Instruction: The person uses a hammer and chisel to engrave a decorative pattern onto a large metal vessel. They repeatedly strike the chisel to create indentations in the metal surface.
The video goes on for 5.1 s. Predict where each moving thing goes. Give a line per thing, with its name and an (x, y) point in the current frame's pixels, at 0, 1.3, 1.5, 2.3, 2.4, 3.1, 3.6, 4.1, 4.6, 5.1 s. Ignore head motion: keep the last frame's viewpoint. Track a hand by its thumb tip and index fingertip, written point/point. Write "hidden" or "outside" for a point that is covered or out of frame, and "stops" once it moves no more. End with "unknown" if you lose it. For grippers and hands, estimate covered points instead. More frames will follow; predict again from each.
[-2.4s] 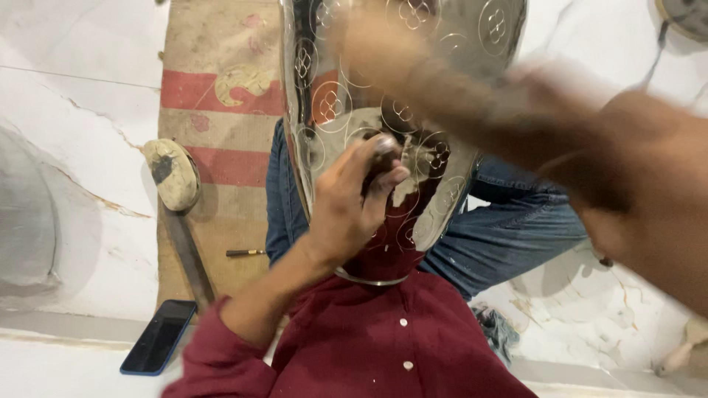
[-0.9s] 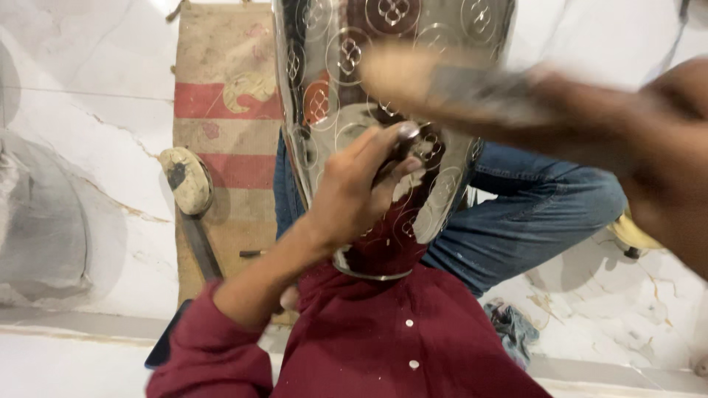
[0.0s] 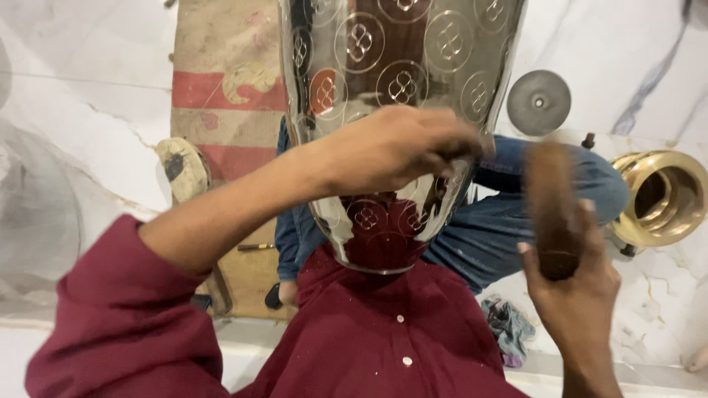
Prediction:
wooden mallet stick: (553, 210) (472, 110) (385, 132) (464, 102) (436, 102) (600, 186) (550, 242) (531, 213) (592, 237) (675, 117)
metal chisel: (462, 147) (380, 153) (356, 188) (361, 162) (367, 158) (455, 160) (472, 205) (476, 155) (481, 174) (444, 130)
left hand: (451, 176)/(485, 147) (404, 168)/(395, 141) (389, 169)/(369, 154) (394, 161)/(374, 144) (397, 161)/(380, 147) (442, 184)/(469, 146) (447, 210)/(493, 201) (452, 178)/(500, 147) (455, 187)/(510, 172) (437, 157)/(454, 111)
right hand: (527, 249)/(583, 204) (584, 198)/(541, 107) (529, 179)/(448, 85) (529, 147)/(509, 43) (533, 162)/(501, 46) (578, 233)/(600, 198) (512, 245)/(549, 236) (500, 252)/(539, 228) (539, 237)/(609, 216) (604, 186)/(622, 153)

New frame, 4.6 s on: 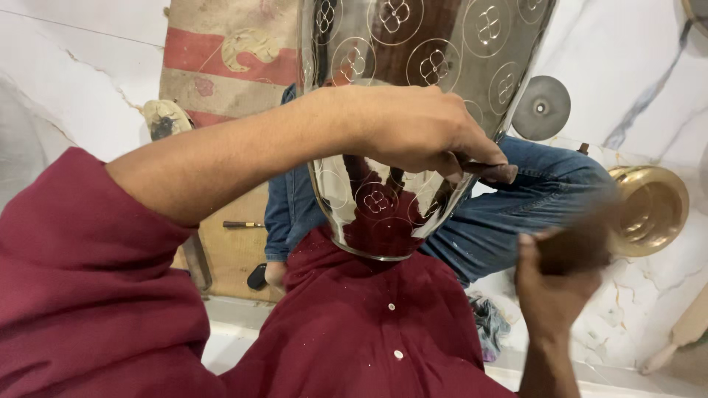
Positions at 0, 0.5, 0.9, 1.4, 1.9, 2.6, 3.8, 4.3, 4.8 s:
wooden mallet stick: (575, 243) (668, 134) (505, 81) (383, 149) (526, 89) (520, 96) (514, 218) (448, 243) (448, 243)
metal chisel: (485, 170) (453, 122) (386, 127) (377, 140) (367, 153) (395, 128) (485, 159) (331, 17) outside
left hand: (456, 181)/(513, 171) (442, 149)/(466, 104) (411, 147)/(401, 117) (382, 171)/(376, 154) (404, 152)/(379, 133) (417, 144)/(410, 117) (451, 169)/(498, 156) unknown
right hand: (525, 239)/(594, 225) (595, 195)/(616, 165) (560, 136)/(504, 93) (506, 197)/(405, 131) (576, 149)/(543, 77) (567, 169)/(553, 84) (485, 248)/(538, 226) (325, 278)/(304, 267) (377, 268)/(351, 247)

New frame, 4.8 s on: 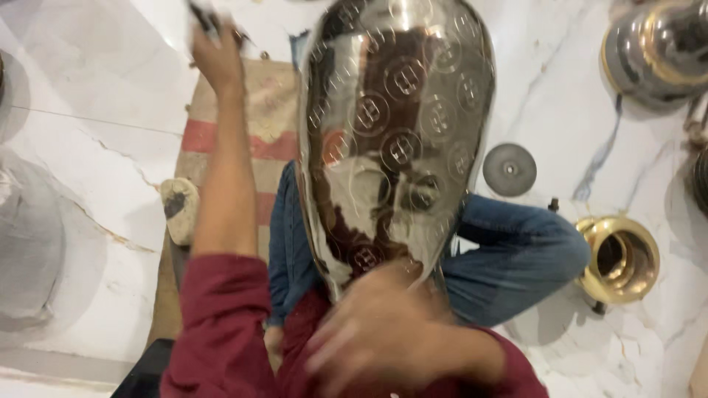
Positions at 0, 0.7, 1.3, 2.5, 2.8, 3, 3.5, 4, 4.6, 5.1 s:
large engraved metal vase: (393, 133) (399, 154) (396, 157) (388, 122) stops
wooden mallet stick: (438, 287) hidden hidden (562, 300) (532, 259) (608, 272) (459, 191) (444, 161) (517, 264) (624, 304)
metal chisel: (212, 22) (290, 122) (275, 131) (440, 172) (451, 189) (453, 194) (364, 211) (377, 189) (465, 181) (477, 213)
left hand: outside/(220, 7) (283, 97)/(299, 100) (265, 108)/(274, 106) (434, 198)/(462, 155) (434, 213)/(474, 177) (433, 212)/(470, 182) (387, 203)/(370, 186) (400, 195)/(387, 184) (448, 205)/(494, 172) (451, 225)/(499, 207)
right hand: (373, 325)/(347, 306) (456, 142)/(450, 134) (451, 151)/(446, 139) (503, 314)/(552, 280) (528, 296)/(550, 260) (570, 271)/(591, 259) (530, 210)/(444, 160) (540, 207)/(486, 145) (514, 305)/(556, 256) (552, 289)/(612, 278)

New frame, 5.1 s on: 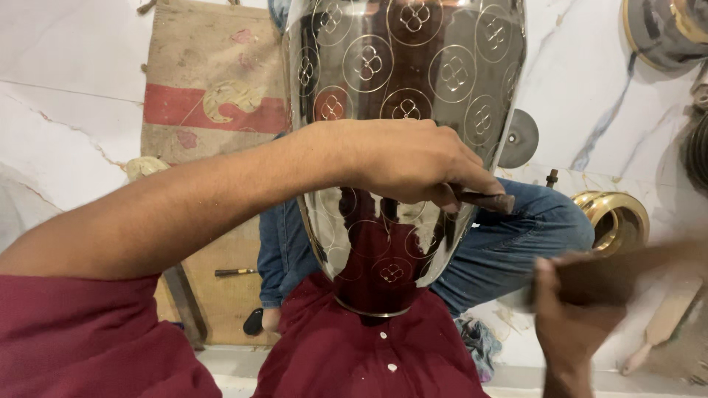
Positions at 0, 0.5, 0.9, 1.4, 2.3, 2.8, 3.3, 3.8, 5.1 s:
wooden mallet stick: (608, 276) (653, 213) (507, 138) (455, 141) (408, 124) (611, 169) (553, 217) (520, 222) (364, 153)
metal chisel: (482, 200) (461, 168) (391, 158) (373, 186) (365, 183) (451, 160) (473, 185) (464, 183) (352, 216)
left hand: (454, 212)/(506, 193) (444, 188)/(476, 155) (412, 174)/(403, 145) (403, 174)/(386, 163) (397, 169)/(383, 159) (440, 186)/(465, 147) (435, 194)/(488, 170) (438, 205)/(489, 165) (380, 197)/(374, 189)
right hand: (545, 267)/(605, 258) (576, 244)/(605, 215) (563, 181)/(537, 129) (530, 167)/(481, 122) (520, 151)/(450, 76) (569, 220)/(586, 172) (542, 257)/(573, 249) (530, 265)/(561, 212) (479, 208)/(425, 155)

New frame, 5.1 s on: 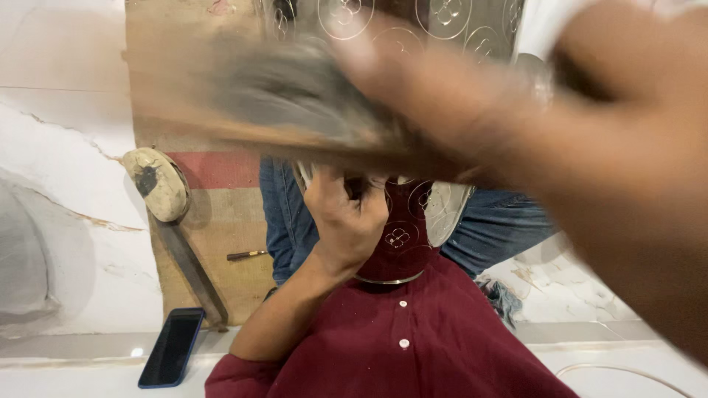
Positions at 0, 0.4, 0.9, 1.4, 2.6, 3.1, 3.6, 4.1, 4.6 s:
wooden mallet stick: (354, 111) (504, 65) (526, 64) (642, 214) (634, 196) (628, 119) (435, 64) (394, 126) (358, 130)
metal chisel: (354, 186) (357, 146) (379, 131) (480, 153) (505, 153) (468, 116) (372, 149) (339, 185) (348, 185)
left hand: (381, 162)/(374, 154) (393, 147)/(366, 126) (409, 144)/(396, 123) (449, 165)/(498, 137) (473, 165)/(530, 138) (459, 147)/(479, 95) (405, 149)/(384, 137) (371, 163)/(349, 145) (375, 148)/(350, 132)
right hand: (485, 157)/(420, 104) (569, 88)/(504, 30) (536, 129)/(542, 82) (575, 210)/(611, 188) (578, 212)/(636, 178) (655, 175)/(671, 137) (542, 142)/(487, 64) (517, 152)/(455, 110) (539, 136)/(428, 79)

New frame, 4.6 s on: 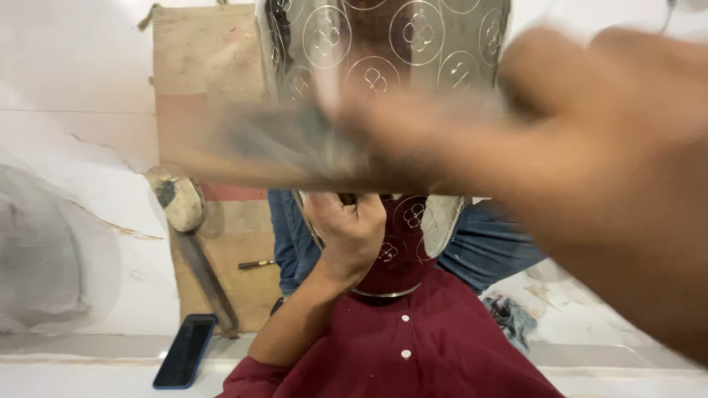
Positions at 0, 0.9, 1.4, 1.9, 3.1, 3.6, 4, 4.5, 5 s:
large engraved metal vase: (382, 72) (382, 72) (382, 72) (382, 72) (401, 100) (388, 108) stops
wooden mallet stick: (343, 149) (620, 86) (621, 240) (519, 182) hidden (602, 152) (586, 198) (652, 214) (482, 159)
metal chisel: (347, 199) (407, 131) (482, 177) (213, 14) (259, 93) (236, 78) (443, 159) (457, 165) (361, 184)
left hand: (373, 163)/(348, 148) (424, 159)/(421, 119) (462, 189)/(503, 166) outside (246, 77)/(248, 68) (250, 71)/(234, 56) (442, 181)/(467, 143) (438, 190)/(478, 156) (392, 184)/(374, 167)
right hand: (524, 154)/(405, 102) (567, 171)/(568, 134) (564, 235)/(619, 216) (524, 213)/(560, 181) (490, 128)/(472, 123) (539, 171)/(581, 155) (522, 220)/(597, 186) (577, 226)/(609, 215) (606, 207)/(519, 154)

